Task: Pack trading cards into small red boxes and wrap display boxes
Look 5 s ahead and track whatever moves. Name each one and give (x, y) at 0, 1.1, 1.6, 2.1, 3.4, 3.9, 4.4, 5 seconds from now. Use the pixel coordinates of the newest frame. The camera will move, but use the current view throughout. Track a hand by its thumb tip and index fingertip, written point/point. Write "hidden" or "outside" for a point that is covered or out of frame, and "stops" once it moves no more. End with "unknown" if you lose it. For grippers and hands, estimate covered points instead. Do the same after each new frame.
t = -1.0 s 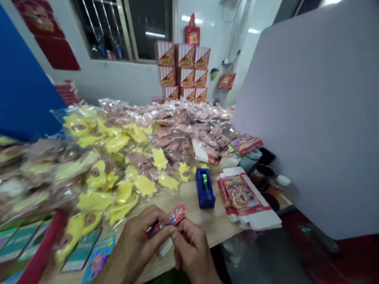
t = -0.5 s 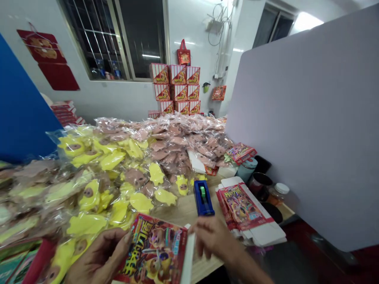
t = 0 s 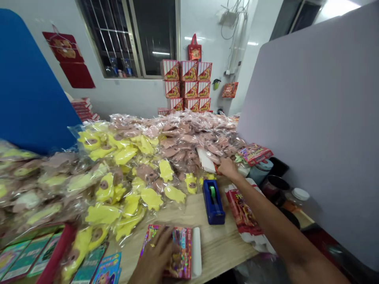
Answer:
red printed card box: (171, 251) (169, 269) (174, 268) (179, 268) stops
blue trading card: hidden hidden hidden hidden outside (145, 258) (176, 230) (171, 240)
blue trading card: hidden hidden hidden hidden hidden outside (140, 256) (141, 257)
left hand: (171, 269)/(175, 252) outside/(174, 233) unknown

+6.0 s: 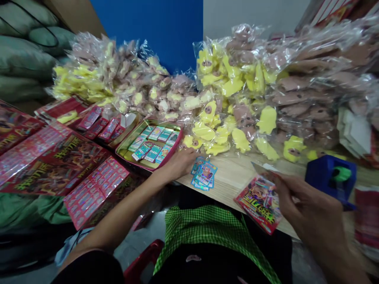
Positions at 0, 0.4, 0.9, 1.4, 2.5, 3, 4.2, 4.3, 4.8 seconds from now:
red printed card box: (262, 202) (262, 202) (262, 202) (262, 202) (264, 180) (263, 182) (264, 183) (268, 185) (298, 179)
blue trading card: (264, 171) (230, 179) (232, 181) (298, 173) hidden hidden hidden hidden hidden
green and orange trading card: (189, 159) (188, 162) (187, 163) (275, 171) hidden hidden hidden hidden hidden
left hand: (195, 164)/(202, 160) (176, 185)/(185, 175) (176, 169)/(181, 169) (259, 177)/(251, 161) (258, 170)/(249, 151) (250, 168)/(249, 161) (269, 203)/(280, 192) (268, 201)/(280, 192) (299, 186)/(307, 185)
right hand: (273, 183)/(264, 176) (245, 199)/(234, 174) (247, 192)/(235, 179) (300, 175)/(291, 170) (306, 184)/(307, 171) (298, 186)/(289, 177) (304, 207)/(288, 201) (305, 207)/(289, 201) (348, 201)/(343, 200)

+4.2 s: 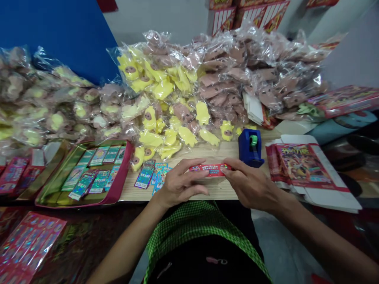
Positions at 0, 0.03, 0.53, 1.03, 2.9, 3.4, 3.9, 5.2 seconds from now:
red printed card box: (208, 170) (211, 170) (228, 156) (230, 158) (215, 156) (237, 147) (340, 87) (320, 97)
red printed card box: (305, 166) (305, 166) (305, 166) (305, 166) (305, 166) (305, 166) (305, 166) (210, 198)
left hand: (207, 188)/(211, 176) (207, 186)/(211, 176) (224, 164)/(228, 161) (225, 165)/(229, 163) (198, 145)/(197, 137) (195, 153)/(190, 148) (201, 162)/(196, 160) (213, 209)/(219, 167)
right hand: (232, 178)/(221, 179) (232, 178)/(221, 179) (260, 158)/(258, 159) unknown

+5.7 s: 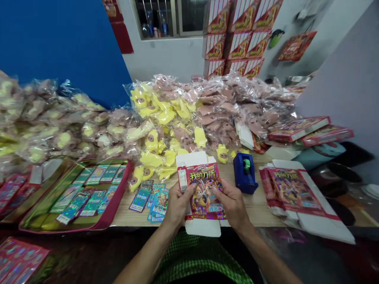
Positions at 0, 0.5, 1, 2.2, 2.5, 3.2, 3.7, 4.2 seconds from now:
red printed card box: (203, 192) (206, 228) (202, 241) (202, 247) (198, 182) (209, 180) stops
left hand: (199, 183)/(197, 180) (191, 195)/(193, 188) (186, 202)/(189, 203) (195, 223)/(193, 219) (195, 184)/(195, 181) (210, 187)/(215, 186) (205, 186)/(208, 184) (199, 188)/(201, 187)
right hand: (210, 185)/(206, 182) (213, 196)/(208, 195) (210, 203)/(209, 207) (211, 223)/(205, 226) (254, 184)/(252, 180) (248, 178)/(252, 180) (251, 190)/(255, 196) (207, 186)/(210, 162)

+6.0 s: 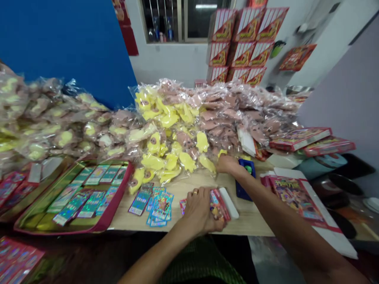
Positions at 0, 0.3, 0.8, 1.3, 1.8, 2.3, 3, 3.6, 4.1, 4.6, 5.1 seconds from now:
red printed card box: (214, 205) (211, 200) (210, 203) (216, 204) (222, 202) (217, 201) (214, 202) (214, 202) (215, 210) (212, 192) (205, 189)
bagged yellow toy: (222, 155) (222, 156) (238, 202) (231, 192) hidden hidden hidden hidden hidden hidden hidden
blue trading card: (162, 205) (162, 205) (162, 205) (162, 205) (162, 205) (162, 205) (163, 208) (174, 190) (247, 165) hidden hidden
green and orange trading card: (140, 201) (140, 201) (140, 201) (140, 201) (140, 201) (140, 201) (141, 204) (165, 195) (235, 168) (221, 180) hidden
left hand: (223, 224)/(212, 194) (221, 218)/(208, 189) (217, 229)/(214, 187) (227, 233)/(215, 186) (233, 224)/(213, 183) (212, 200)/(198, 185) (125, 234)/(140, 221) (160, 194)/(156, 195) (220, 192)/(215, 186) (197, 198)/(208, 193) (193, 187)/(198, 191)
right hand: (213, 163)/(217, 159) (227, 166)/(221, 155) (258, 205)/(239, 209) (250, 201)/(242, 202) (245, 201)/(231, 178) (224, 188)/(215, 174) (165, 227)/(158, 220) (180, 188)/(178, 196) (250, 168)/(246, 162) (241, 183)/(230, 180) (226, 194)/(216, 181)

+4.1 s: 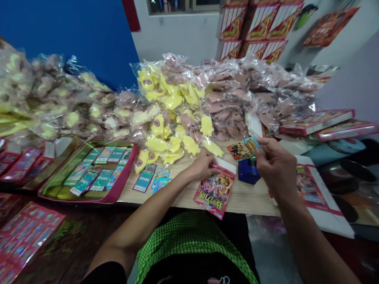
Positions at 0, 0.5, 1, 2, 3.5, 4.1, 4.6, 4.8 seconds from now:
red printed card box: (216, 189) (213, 171) (207, 168) (209, 169) (219, 173) (216, 174) (220, 165) (225, 166)
green and orange trading card: (239, 150) (223, 157) hidden hidden hidden hidden hidden hidden
left hand: (221, 173)/(216, 168) (198, 176)/(209, 172) (194, 166)/(200, 169) (197, 163)/(199, 158) (209, 173)/(220, 168) (207, 182)/(219, 172) (215, 172)/(222, 167) (221, 172)/(226, 169)
right hand: (254, 149)/(250, 143) (244, 160)/(232, 157) (227, 172)/(218, 159) (229, 170)/(224, 165) (234, 177)/(230, 181) (234, 183)/(228, 186) (265, 171)/(260, 170) (252, 170)/(250, 172)

